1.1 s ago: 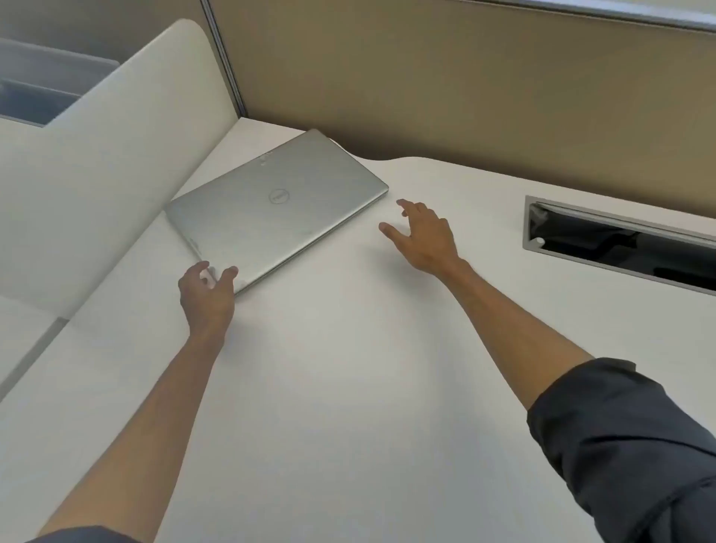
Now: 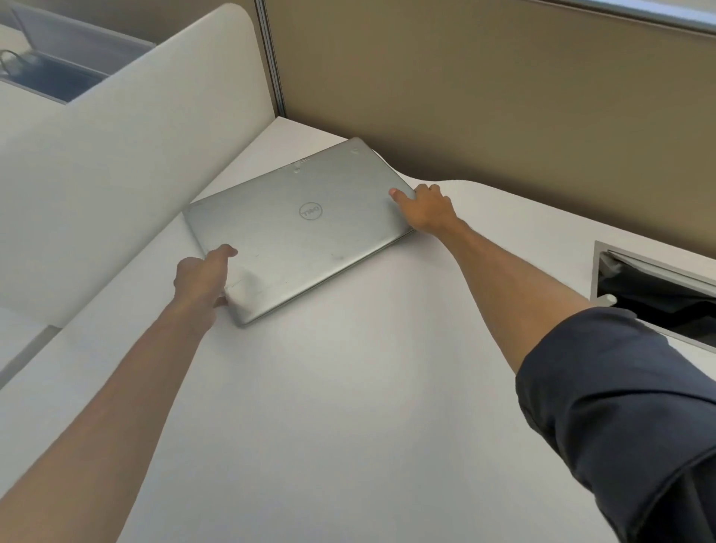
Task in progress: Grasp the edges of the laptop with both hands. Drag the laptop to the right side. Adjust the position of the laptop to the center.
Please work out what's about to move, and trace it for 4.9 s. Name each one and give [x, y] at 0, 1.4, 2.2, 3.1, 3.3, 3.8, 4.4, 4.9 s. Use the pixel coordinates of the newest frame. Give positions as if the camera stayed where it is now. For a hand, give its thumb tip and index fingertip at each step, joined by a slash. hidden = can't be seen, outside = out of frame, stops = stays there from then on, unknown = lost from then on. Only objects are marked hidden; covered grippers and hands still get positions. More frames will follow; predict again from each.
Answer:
silver Dell laptop: [310, 216] [364, 323] [447, 471] outside outside outside outside outside
left hand: [234, 250]/[223, 264] [276, 364]/[242, 376] [335, 505]/[285, 503] outside outside outside outside outside
right hand: [395, 188]/[419, 195] [475, 288]/[485, 321] [586, 429]/[583, 462] outside outside outside outside outside

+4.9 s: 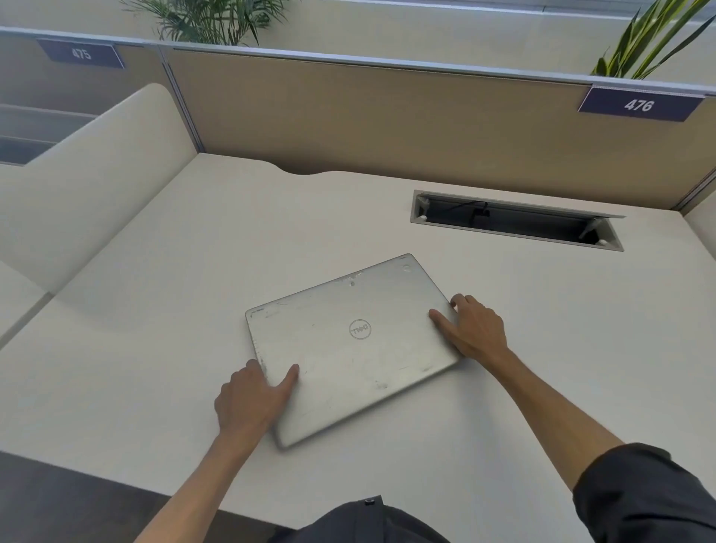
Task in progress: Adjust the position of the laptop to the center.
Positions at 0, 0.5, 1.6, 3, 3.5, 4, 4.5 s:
silver Dell laptop: [359, 334] [358, 335] [379, 311] stops
left hand: [293, 365]/[259, 385] [305, 358]/[261, 380] [308, 300]/[294, 306] [310, 313]/[289, 302] [305, 369]/[290, 302] [302, 367]/[288, 306] [304, 362]/[287, 300]
right hand: [435, 310]/[456, 313] [433, 310]/[452, 316] [458, 320]/[480, 333] [453, 332]/[482, 343] [423, 387]/[483, 336] [422, 381]/[475, 331] [423, 380]/[469, 332]

